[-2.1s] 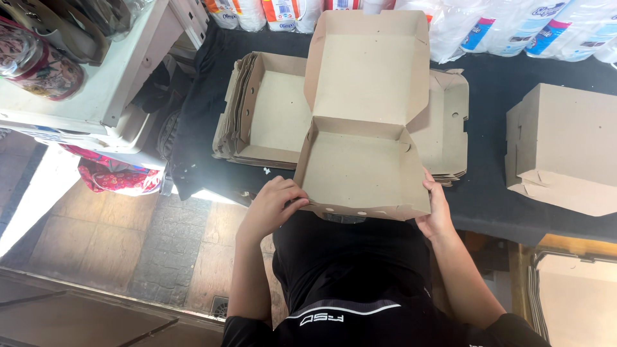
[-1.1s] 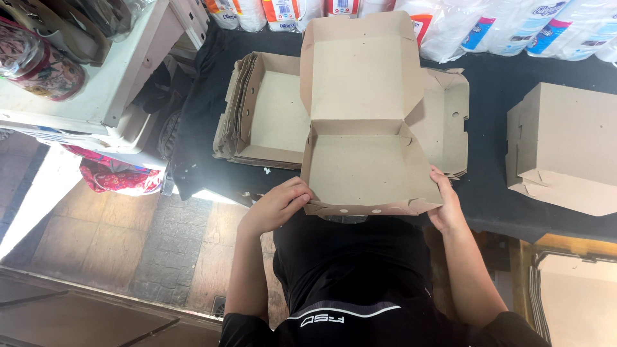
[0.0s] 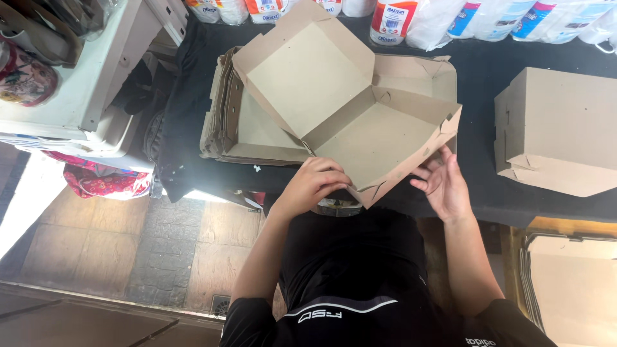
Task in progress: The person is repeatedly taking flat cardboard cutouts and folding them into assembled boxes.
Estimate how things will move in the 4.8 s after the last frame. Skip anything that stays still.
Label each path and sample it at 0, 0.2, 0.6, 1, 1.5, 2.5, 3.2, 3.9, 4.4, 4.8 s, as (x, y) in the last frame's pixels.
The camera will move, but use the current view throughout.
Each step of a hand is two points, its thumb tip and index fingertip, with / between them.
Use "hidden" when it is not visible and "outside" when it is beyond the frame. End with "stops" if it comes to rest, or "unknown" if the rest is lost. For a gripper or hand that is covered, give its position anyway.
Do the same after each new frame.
left hand: (348, 186)/(351, 184) (364, 186)/(365, 183) (383, 181)/(383, 176) (382, 183)/(384, 185) (395, 193)/(397, 184) (384, 221)/(398, 201) (389, 217)/(388, 203) (388, 216)/(389, 203) (387, 212)/(384, 196) (388, 213)/(386, 198)
right hand: (456, 154)/(433, 139) (428, 167)/(429, 140) (394, 183)/(417, 144) (389, 190)/(414, 147) (414, 173)/(426, 145) (471, 135)/(471, 120) (395, 99)/(394, 90) stops

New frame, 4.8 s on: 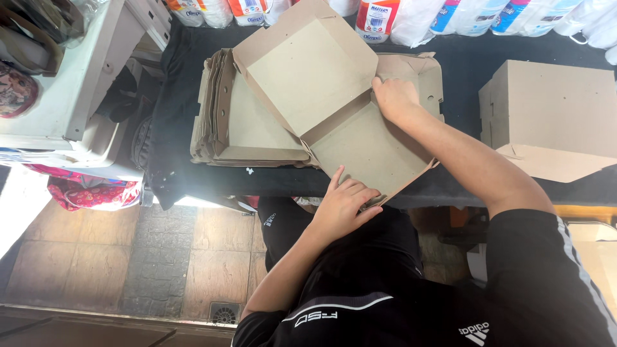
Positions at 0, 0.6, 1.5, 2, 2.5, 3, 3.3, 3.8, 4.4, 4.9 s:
brown cardboard clamshell box: (337, 114) (336, 113) (337, 113) (337, 111) (335, 110) (337, 110) (336, 110) (336, 110) (332, 110) (320, 108)
left hand: (381, 210)/(378, 195) (380, 210)/(377, 195) (379, 209)/(374, 196) (379, 211)/(372, 196) (359, 203)/(356, 199) (361, 202)/(357, 188) (361, 201)/(357, 187) (308, 158)/(318, 153) (305, 158)/(304, 155) (304, 161)/(306, 161)
right hand: (386, 96)/(383, 93) (382, 97)/(379, 91) (384, 100)/(379, 94) (381, 107)/(379, 91) (375, 103)/(377, 85) (327, 146)/(321, 140) (312, 150)/(310, 148) (317, 156)/(315, 155) (310, 173)/(325, 165) (351, 184)/(341, 175)

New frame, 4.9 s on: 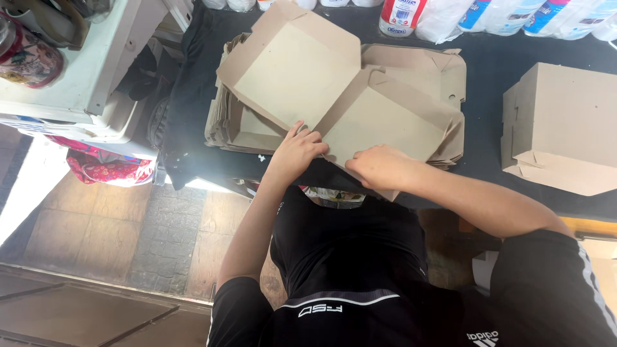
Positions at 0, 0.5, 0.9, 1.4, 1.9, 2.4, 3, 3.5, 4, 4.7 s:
brown cardboard clamshell box: (339, 100) (316, 105) (315, 104) (316, 104) (330, 102) (335, 98) (345, 100) (341, 103) (337, 101) (334, 102)
left hand: (318, 153)/(320, 153) (327, 151)/(333, 152) (332, 148)/(339, 148) (343, 149)/(335, 143) (335, 149)/(339, 146) (345, 152)/(344, 143) (313, 139)/(319, 134) (316, 152)/(318, 147) (290, 134)/(281, 112) (277, 127)/(260, 112)
right hand: (364, 180)/(355, 170) (386, 150)/(371, 150) (388, 149)/(372, 147) (397, 147)/(392, 149) (413, 159)/(415, 152) (420, 156)/(422, 148) (400, 158)/(396, 150) (404, 148)/(400, 144) (389, 157)/(388, 142) (382, 165)/(379, 153)

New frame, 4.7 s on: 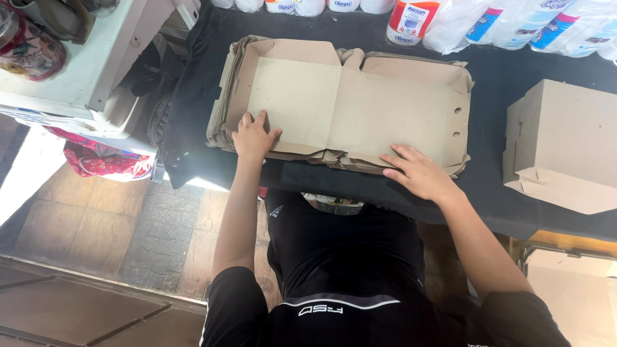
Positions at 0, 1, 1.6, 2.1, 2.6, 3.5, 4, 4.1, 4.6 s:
left hand: (280, 128)/(264, 113) (261, 100)/(237, 88) (243, 109)/(235, 100) (233, 94)/(231, 89) (232, 100)/(240, 90) (279, 103)/(249, 87) (277, 104)/(249, 89) (277, 105)/(249, 90) (312, 132)/(286, 114)
right hand: (385, 171)/(382, 159) (384, 177)/(380, 161) (361, 137)/(360, 130) (342, 125)/(344, 101) (330, 142)/(333, 115) (324, 145)/(328, 118) stops

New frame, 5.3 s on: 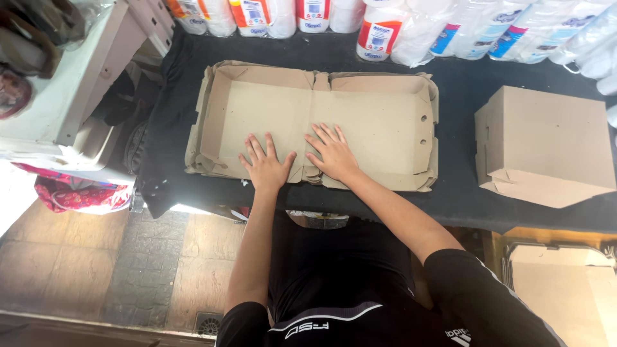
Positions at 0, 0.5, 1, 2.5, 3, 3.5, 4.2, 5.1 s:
brown cardboard clamshell box: (550, 139) (550, 139) (550, 139) (550, 139) (550, 139) (550, 139) (545, 141) (485, 90)
left hand: (295, 152)/(267, 135) (294, 152)/(271, 134) (373, 175)/(363, 157) (369, 181)/(361, 158) (368, 181)/(361, 158) (366, 179)/(359, 160) (403, 207)/(410, 197) (394, 205)/(400, 193)
right hand: (306, 155)/(304, 137) (342, 147)/(339, 130) (393, 110)/(396, 90) (390, 148)/(391, 138) (426, 181)/(420, 176) (441, 177)/(439, 166) (488, 175)/(510, 150) (532, 142)/(545, 123)

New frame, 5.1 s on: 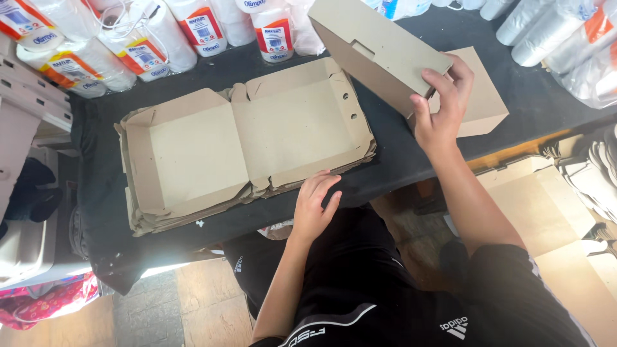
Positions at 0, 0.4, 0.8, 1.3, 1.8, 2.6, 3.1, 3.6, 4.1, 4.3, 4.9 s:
brown cardboard clamshell box: (381, 56) (290, 111) (275, 139) (276, 135) (285, 121) (284, 138) (277, 146) (261, 148) (236, 157) (234, 158) (227, 161)
left hand: (338, 191)/(339, 179) (312, 179)/(287, 155) (293, 166)/(268, 138) (302, 166)/(275, 138) (281, 182)/(255, 152) (214, 188)/(217, 184) (291, 188)/(290, 178) (271, 187)/(268, 183) (238, 195)/(238, 195) (237, 196)/(238, 198) (276, 184)/(271, 178)
right hand: (418, 95)/(423, 73) (341, 148)/(344, 126) (323, 160)/(321, 137) (339, 141)/(332, 112) (364, 99)/(370, 73) (405, 99)/(407, 104) (394, 115)/(397, 115) (375, 131)/(380, 124) (342, 157)/(345, 130) (339, 160)/(341, 132) (342, 160)/(339, 140)

